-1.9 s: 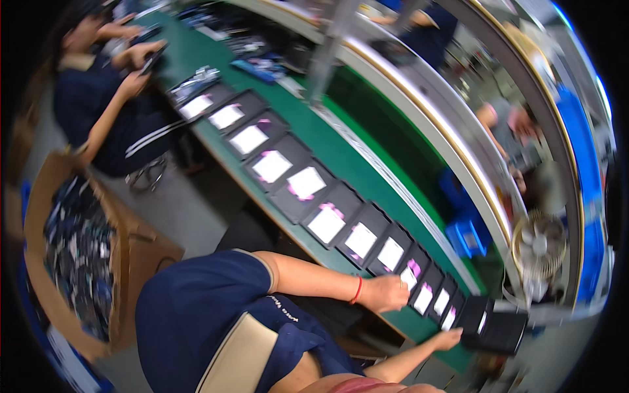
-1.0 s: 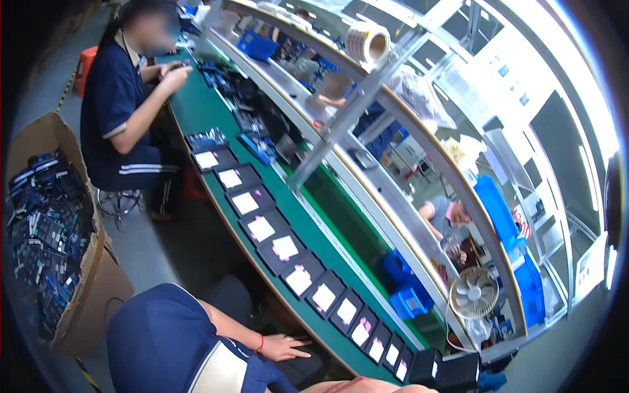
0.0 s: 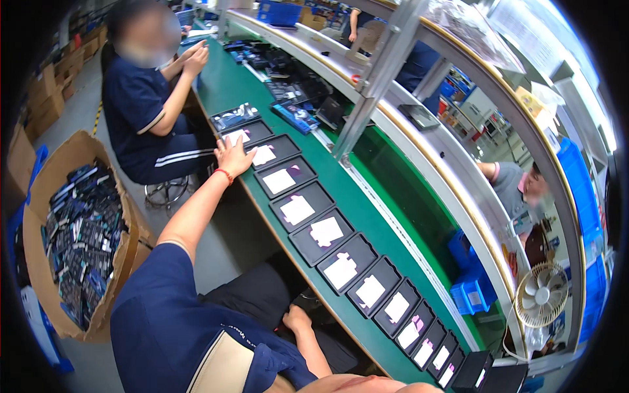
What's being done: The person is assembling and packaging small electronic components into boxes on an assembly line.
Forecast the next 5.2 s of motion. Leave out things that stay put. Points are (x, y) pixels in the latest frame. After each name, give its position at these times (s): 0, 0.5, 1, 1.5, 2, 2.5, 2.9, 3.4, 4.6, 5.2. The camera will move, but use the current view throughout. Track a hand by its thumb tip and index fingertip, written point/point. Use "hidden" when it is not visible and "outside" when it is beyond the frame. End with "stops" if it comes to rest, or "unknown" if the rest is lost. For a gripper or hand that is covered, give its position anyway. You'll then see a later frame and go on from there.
left hand: (253, 149)/(237, 135) (290, 160)/(288, 149) (241, 250)/(233, 337) (211, 261)/(211, 351) (227, 307)/(259, 360) (301, 310)/(297, 319) (300, 315)/(298, 320) (300, 314)/(298, 320) (299, 320)/(300, 324) (292, 315)/(292, 318)
right hand: (286, 314)/(289, 309) (283, 320)/(284, 314) (282, 318)/(282, 313) (279, 318)/(284, 309) (282, 316)/(282, 311) (272, 271)/(279, 264) (261, 244)/(268, 238) (256, 220)/(261, 214) (310, 279)/(318, 274) (308, 254)/(318, 248)

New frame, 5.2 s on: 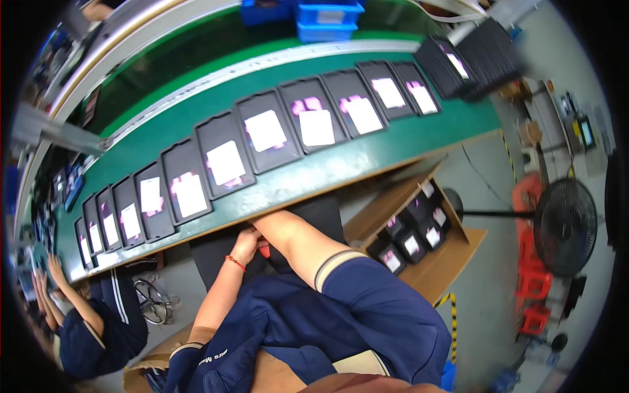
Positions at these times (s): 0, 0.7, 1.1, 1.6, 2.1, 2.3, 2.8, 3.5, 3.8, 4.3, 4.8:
component in silver anti-static bag: hidden hidden (193, 39) (193, 39) (200, 42) (183, 50) (94, 166) (81, 240) (85, 240) (81, 236) (81, 236)
component in silver anti-static bag: hidden hidden hidden hidden hidden hidden (184, 52) (89, 186) (97, 221) (90, 233) (89, 227)
component in silver anti-static bag: hidden hidden hidden hidden hidden hidden hidden (183, 50) (183, 50) (183, 50) (202, 52)
left hand: (264, 228)/(268, 227) (276, 218)/(280, 222) (272, 247)/(274, 248) (168, 145)/(167, 135) (198, 54)/(198, 35) (178, 68)/(183, 60) (95, 183)/(93, 176) (97, 250)/(86, 244) (105, 248)/(92, 244) (101, 255)/(86, 249) (148, 128)/(143, 107)
right hand: (201, 194)/(198, 180) (244, 249)/(237, 235) (261, 230)/(253, 211) (225, 73)/(218, 46) (208, 53)/(199, 30) (206, 56)/(193, 35) (204, 53)/(185, 47) (106, 178)/(91, 188) (111, 237)/(100, 224) (105, 236)/(96, 217) (222, 44)/(217, 26)

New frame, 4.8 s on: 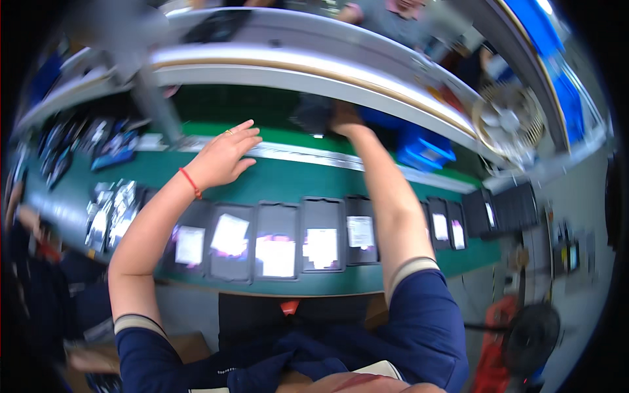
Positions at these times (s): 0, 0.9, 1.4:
component in silver anti-static bag: (313, 114) (248, 123) (169, 169)
component in silver anti-static bag: hidden (303, 103) (319, 111)
left hand: (246, 161)/(254, 138) (222, 140)/(240, 123) (143, 199)/(156, 177)
right hand: (329, 116)/(331, 95) (289, 111)/(289, 103) (308, 134)/(304, 132)

